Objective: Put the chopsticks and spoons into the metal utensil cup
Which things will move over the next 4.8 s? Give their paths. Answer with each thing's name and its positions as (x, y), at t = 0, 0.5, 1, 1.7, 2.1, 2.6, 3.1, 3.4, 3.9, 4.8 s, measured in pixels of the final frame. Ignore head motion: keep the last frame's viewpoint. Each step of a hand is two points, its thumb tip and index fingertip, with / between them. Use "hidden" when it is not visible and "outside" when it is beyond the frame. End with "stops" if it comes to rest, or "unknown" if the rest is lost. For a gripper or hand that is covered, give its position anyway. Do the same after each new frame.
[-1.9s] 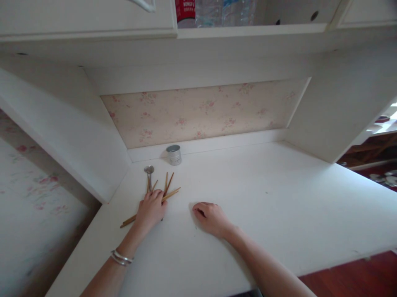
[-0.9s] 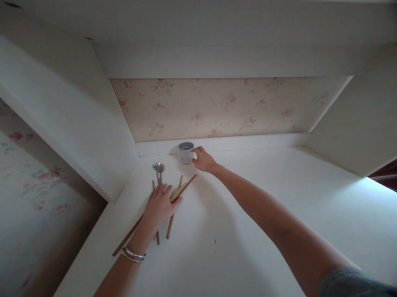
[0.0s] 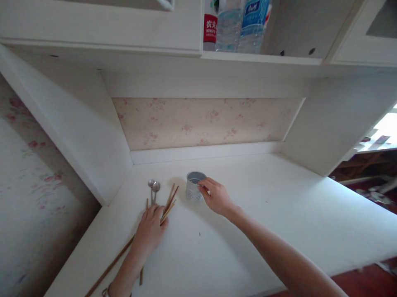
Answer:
metal utensil cup: (195, 186) (195, 203) (196, 203) stops
wooden chopstick: (144, 244) (153, 233) (155, 240) (159, 242) (159, 242) (161, 238) (174, 186) (194, 170) (201, 179) (200, 183)
wooden chopstick: (121, 253) (121, 252) (128, 260) hidden hidden hidden (127, 263) stops
left hand: (165, 217)/(164, 208) (172, 207)/(170, 199) (171, 210)/(172, 203) (166, 198)/(166, 197) (160, 231)/(155, 240) (161, 231)/(162, 233) (175, 188)/(166, 174) (192, 170)/(189, 171) (197, 182)/(197, 184) (211, 205)/(188, 186)
right hand: (201, 187)/(196, 187) (204, 213)/(197, 205) (216, 204)/(213, 202) (215, 199)/(213, 199) (214, 201)/(211, 201) stops

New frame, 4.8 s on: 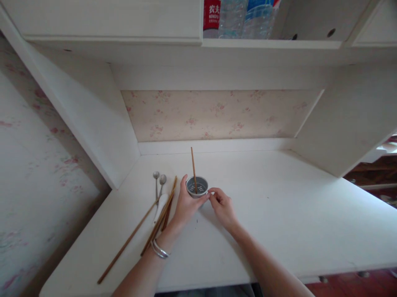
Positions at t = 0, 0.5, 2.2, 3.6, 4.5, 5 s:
metal utensil cup: (197, 191) (204, 194) (202, 199) (207, 196) stops
wooden chopstick: (160, 214) (160, 214) (187, 162) (210, 174) stops
wooden chopstick: (128, 240) (128, 240) (128, 240) (128, 240) (142, 219) (136, 212)
left hand: (208, 195)/(188, 175) (208, 200)/(199, 185) (212, 206)/(207, 190) (216, 208)/(210, 187) (156, 208)/(154, 209) (136, 212)/(136, 219)
right hand: (210, 193)/(208, 192) (155, 219)/(152, 216) (183, 165)/(191, 154) (213, 174)/(208, 180) (210, 198)/(212, 180) (211, 197)/(212, 180)

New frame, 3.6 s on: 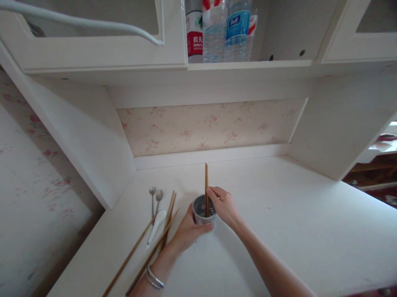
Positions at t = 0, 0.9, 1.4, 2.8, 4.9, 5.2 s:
wooden chopstick: (129, 257) (136, 243) (130, 235) (206, 188) hidden hidden
wooden chopstick: (154, 250) (154, 250) (154, 250) hidden (207, 176) (220, 185)
left hand: (214, 226)/(207, 202) (150, 229)/(149, 230) (129, 235)/(129, 243) (207, 186)/(207, 190) (218, 230)/(209, 204) (218, 232)/(211, 205)
right hand: (209, 188)/(204, 195) (206, 214)/(209, 194) (207, 214)/(209, 194) (209, 214)/(207, 192) (206, 182)/(206, 174) (218, 183)/(218, 179)

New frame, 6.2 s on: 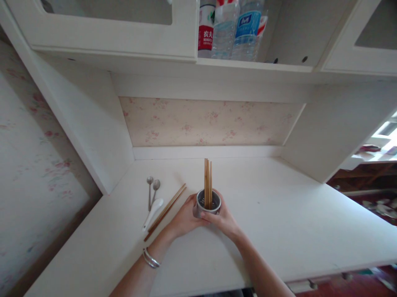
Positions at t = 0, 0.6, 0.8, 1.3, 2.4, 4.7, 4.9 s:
wooden chopstick: (166, 208) (169, 205) (168, 206) (175, 204) (205, 176) hidden hidden
wooden chopstick: (166, 214) hidden hidden hidden hidden (164, 209) (159, 206)
left hand: (210, 223)/(209, 197) (174, 200)/(174, 200) (174, 202)/(173, 203) (179, 202)/(176, 205) (207, 176)/(205, 176) (210, 209)/(206, 189) (215, 210)/(212, 196)
right hand: (202, 215)/(208, 190) (201, 214)/(209, 192) (201, 214)/(208, 192) (200, 214)/(208, 192) (201, 215)/(209, 193) (174, 203)/(171, 205) (171, 193)/(167, 193)

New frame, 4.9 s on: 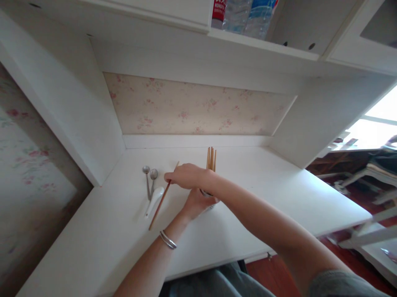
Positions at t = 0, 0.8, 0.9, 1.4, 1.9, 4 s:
wooden chopstick: (164, 195) (231, 159) (228, 164) (221, 165) (218, 168) (218, 169)
left hand: (222, 196)/(216, 183) (224, 197)/(211, 178) stops
right hand: (175, 181)/(171, 182) (229, 161)/(234, 160) (226, 165)/(230, 164) (222, 169)/(221, 164) (220, 174)/(214, 177) (219, 188)/(215, 179)

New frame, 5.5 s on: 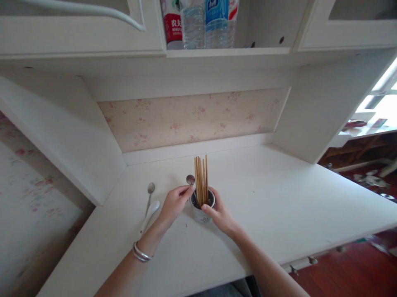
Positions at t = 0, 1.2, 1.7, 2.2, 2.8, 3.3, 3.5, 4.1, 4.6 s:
large metal spoon: (150, 197) (146, 200) (136, 189) (176, 171) (210, 189) stops
white ceramic spoon: (150, 214) (150, 214) (150, 214) (150, 214) (150, 214) (150, 214) (150, 214) (151, 213) (169, 184)
left hand: (194, 188)/(196, 190) (194, 209)/(196, 193) (199, 213)/(197, 193) unknown
right hand: (203, 205)/(205, 189) (147, 196)/(151, 194) (135, 188)/(139, 189) (176, 169)/(178, 177) (206, 187)/(209, 188) (201, 202)/(207, 186) (197, 205)/(205, 187) stops

